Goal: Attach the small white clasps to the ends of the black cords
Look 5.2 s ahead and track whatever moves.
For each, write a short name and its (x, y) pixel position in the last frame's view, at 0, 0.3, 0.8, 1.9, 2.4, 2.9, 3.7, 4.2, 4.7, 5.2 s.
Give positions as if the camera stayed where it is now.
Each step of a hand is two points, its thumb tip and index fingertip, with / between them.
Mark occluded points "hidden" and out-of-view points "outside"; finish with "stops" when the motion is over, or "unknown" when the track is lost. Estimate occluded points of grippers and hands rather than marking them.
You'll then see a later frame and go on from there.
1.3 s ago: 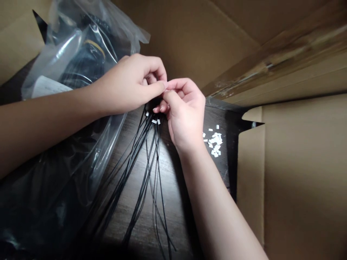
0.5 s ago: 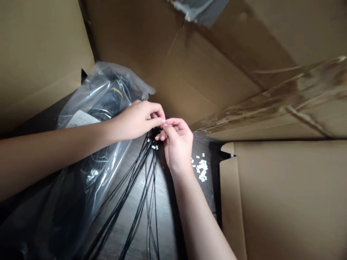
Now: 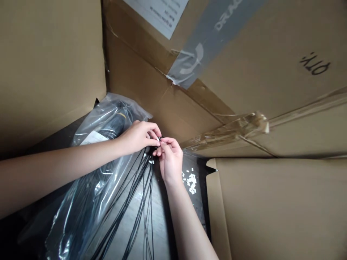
small white clasp: (159, 140) (156, 141) (161, 140) (168, 144) (165, 144) (166, 143) (166, 142) stops
thin black cord: (143, 199) (141, 199) (144, 194) (150, 185) (150, 186) (149, 185) stops
left hand: (159, 143)/(160, 140) (157, 143)/(157, 141) (159, 141)/(159, 140) (165, 145)/(167, 146) (162, 144)/(162, 145) stops

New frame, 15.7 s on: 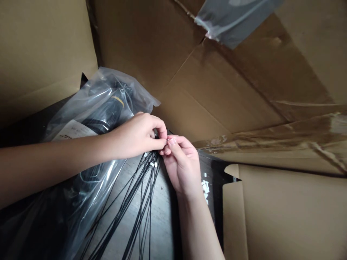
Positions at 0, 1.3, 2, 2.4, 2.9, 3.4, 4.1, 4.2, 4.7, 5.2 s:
left hand: (166, 141)/(164, 144) (162, 139)/(163, 142) (162, 133)/(166, 129) (162, 133)/(167, 130) (163, 137)/(168, 136) (165, 136)/(163, 141) (165, 132)/(163, 136) (167, 131)/(164, 136) (166, 136)/(164, 139) (167, 137)/(165, 141)
right hand: (169, 140)/(168, 140) (168, 140)/(166, 138) (168, 137)/(168, 132) (167, 137)/(170, 134) (168, 136)/(170, 135) (170, 136)/(170, 139) (170, 136)/(169, 135) (170, 136)/(168, 136) (171, 136)/(169, 139) (172, 136)/(169, 139)

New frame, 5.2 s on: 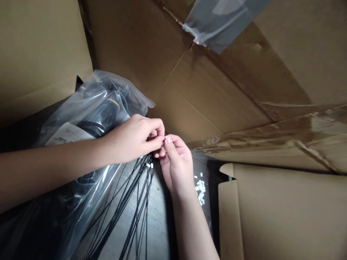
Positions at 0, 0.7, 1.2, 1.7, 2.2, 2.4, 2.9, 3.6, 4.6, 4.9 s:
thin black cord: (142, 199) (142, 198) (143, 206) (133, 229) (129, 232) (126, 230) (126, 247) outside hidden hidden
left hand: (162, 138)/(160, 142) (162, 145)/(159, 152) (163, 134)/(161, 137) (173, 139)/(168, 139) unknown
right hand: (166, 137)/(164, 140) (168, 137)/(167, 140) (178, 141)/(180, 136) (169, 135)/(167, 131) (167, 135)/(161, 131) (165, 135)/(160, 133) (175, 137)/(161, 157) (165, 161)/(150, 191) unknown

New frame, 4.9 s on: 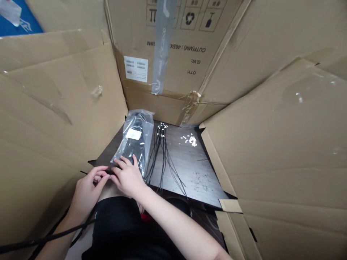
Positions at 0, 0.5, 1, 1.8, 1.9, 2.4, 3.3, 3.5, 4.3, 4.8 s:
thin black cord: hidden hidden hidden (130, 157) (129, 162) (141, 160) (142, 150) (156, 149) (158, 142) (156, 145)
left hand: (109, 174)/(107, 169) (110, 172)/(111, 171) (114, 175)/(114, 177) (122, 174)/(120, 163) (120, 173)/(120, 163) (137, 186)/(137, 178) (138, 153)/(136, 157) (159, 126)/(156, 127) (163, 107)/(163, 117) (166, 112)/(168, 114)
right hand: (110, 175)/(111, 169) (115, 173)/(111, 172) (115, 175)/(115, 174) (125, 163)/(125, 170) (120, 169)/(123, 177) (142, 137)/(142, 140) (150, 135)/(151, 134) (153, 133)/(153, 133) (158, 118)/(160, 120) (164, 113)/(164, 117)

